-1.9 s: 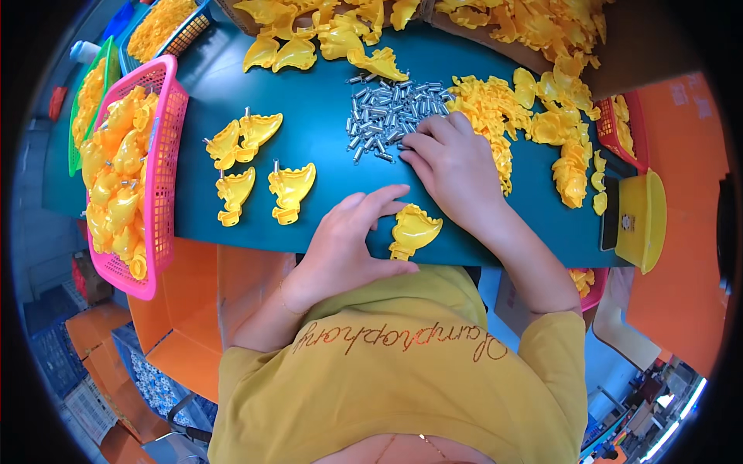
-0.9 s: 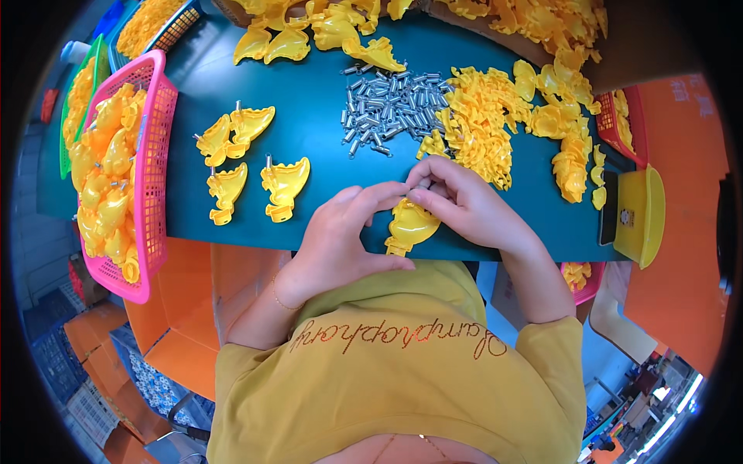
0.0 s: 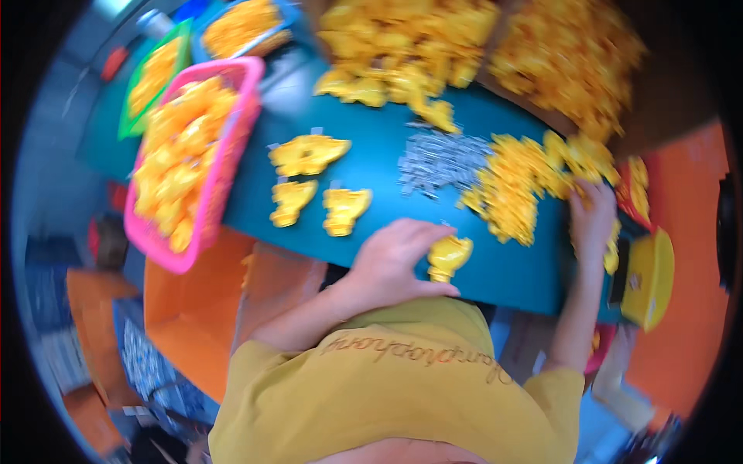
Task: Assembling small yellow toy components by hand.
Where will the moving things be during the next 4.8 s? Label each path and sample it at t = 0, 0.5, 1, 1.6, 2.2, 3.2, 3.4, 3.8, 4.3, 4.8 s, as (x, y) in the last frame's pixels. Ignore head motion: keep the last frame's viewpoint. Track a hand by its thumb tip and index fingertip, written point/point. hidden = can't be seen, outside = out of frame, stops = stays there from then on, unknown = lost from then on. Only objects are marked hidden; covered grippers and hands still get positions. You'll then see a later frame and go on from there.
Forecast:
small yellow oval belly plate: (579, 190) (491, 254) (481, 264) (453, 257) (448, 255) (435, 254) (432, 253) (444, 252) (432, 256) (433, 250)
left hand: (450, 292)/(452, 233) (454, 291)/(461, 233) (447, 288)/(457, 235) (449, 281)/(452, 233) (449, 279)/(456, 230) (435, 280)/(442, 229) (435, 277)/(438, 228) (446, 279)/(456, 225) (432, 287)/(444, 231) (431, 285)/(446, 226)
right hand: (574, 191)/(579, 181) (491, 276)/(491, 263) (482, 276)/(485, 269) (457, 264)/(458, 264) (448, 262)/(454, 265) (433, 273)/(435, 267) (432, 274)/(434, 268) (447, 273)/(450, 269) (584, 196)/(586, 192) (624, 175)/(638, 172)

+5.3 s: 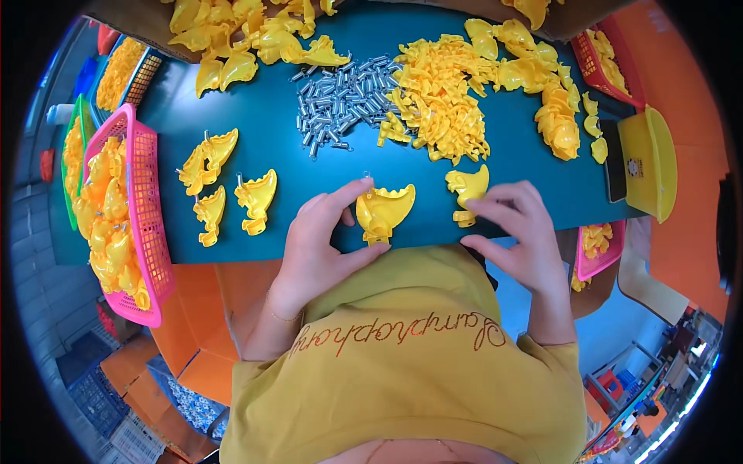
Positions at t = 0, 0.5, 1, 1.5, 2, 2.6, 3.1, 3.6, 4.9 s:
yellow toy body half-shell: (387, 212) (395, 217) (392, 220) (398, 214) (409, 239) (382, 226) (404, 222) (106, 242) hidden
small metal pin: (368, 177) (386, 190) (380, 204) (374, 219) (367, 234) (394, 236) (435, 224) hidden hidden
small yellow oval belly plate: (366, 213) (383, 214) hidden hidden hidden hidden hidden hidden hidden
yellow toy mating half-shell: (468, 193) (425, 220) (403, 217) (408, 209) (410, 228) (383, 220) (406, 217) (107, 237) hidden
yellow half-shell with metal pin: (257, 200) (257, 200) (257, 200) (257, 200) (257, 200) (257, 200) (257, 200) (257, 200) (320, 204)
left hand: (380, 249)/(367, 181) (395, 250)/(388, 178) (393, 251)/(389, 177) (399, 243)/(387, 181) (410, 276)/(404, 204) (405, 254)/(381, 207) (403, 237)/(400, 213) (113, 249)/(90, 247) (333, 238)/(311, 212)
right hand: (467, 248)/(467, 208) (429, 264)/(426, 200) (414, 260)/(403, 201) (414, 254)/(407, 192) (413, 268)/(411, 208) (426, 238)/(423, 185) (411, 233)/(407, 211) (479, 197)/(480, 176) (523, 166)/(531, 155)

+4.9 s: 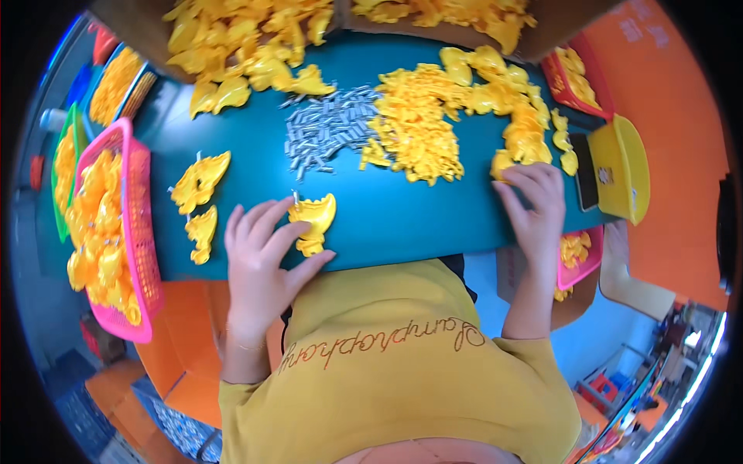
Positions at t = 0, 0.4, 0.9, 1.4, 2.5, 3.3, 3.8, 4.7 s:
yellow half-shell with metal pin: (312, 222) (366, 216) (365, 225) (371, 228) (377, 222) (376, 232) stops
small yellow oval belly plate: (503, 167) (507, 178) (512, 177) (447, 226) (371, 229) (363, 234) stops
yellow toy mating half-shell: hidden hidden hidden hidden hidden (522, 37) (520, 85) (406, 235)
left hand: (323, 255)/(303, 229) (374, 262)/(351, 198) (375, 261)/(356, 207) (373, 266)/(359, 203) (380, 259)/(367, 206) (373, 264)/(364, 217) (370, 263)/(363, 214) (369, 268)/(359, 201)
right hand: (501, 186)/(508, 175) (506, 196)/(514, 182) (524, 180)/(522, 182) (446, 237)/(448, 218) (370, 250)/(373, 223) (517, 36)/(526, 27) (526, 91)/(537, 74) (401, 282)/(405, 211)

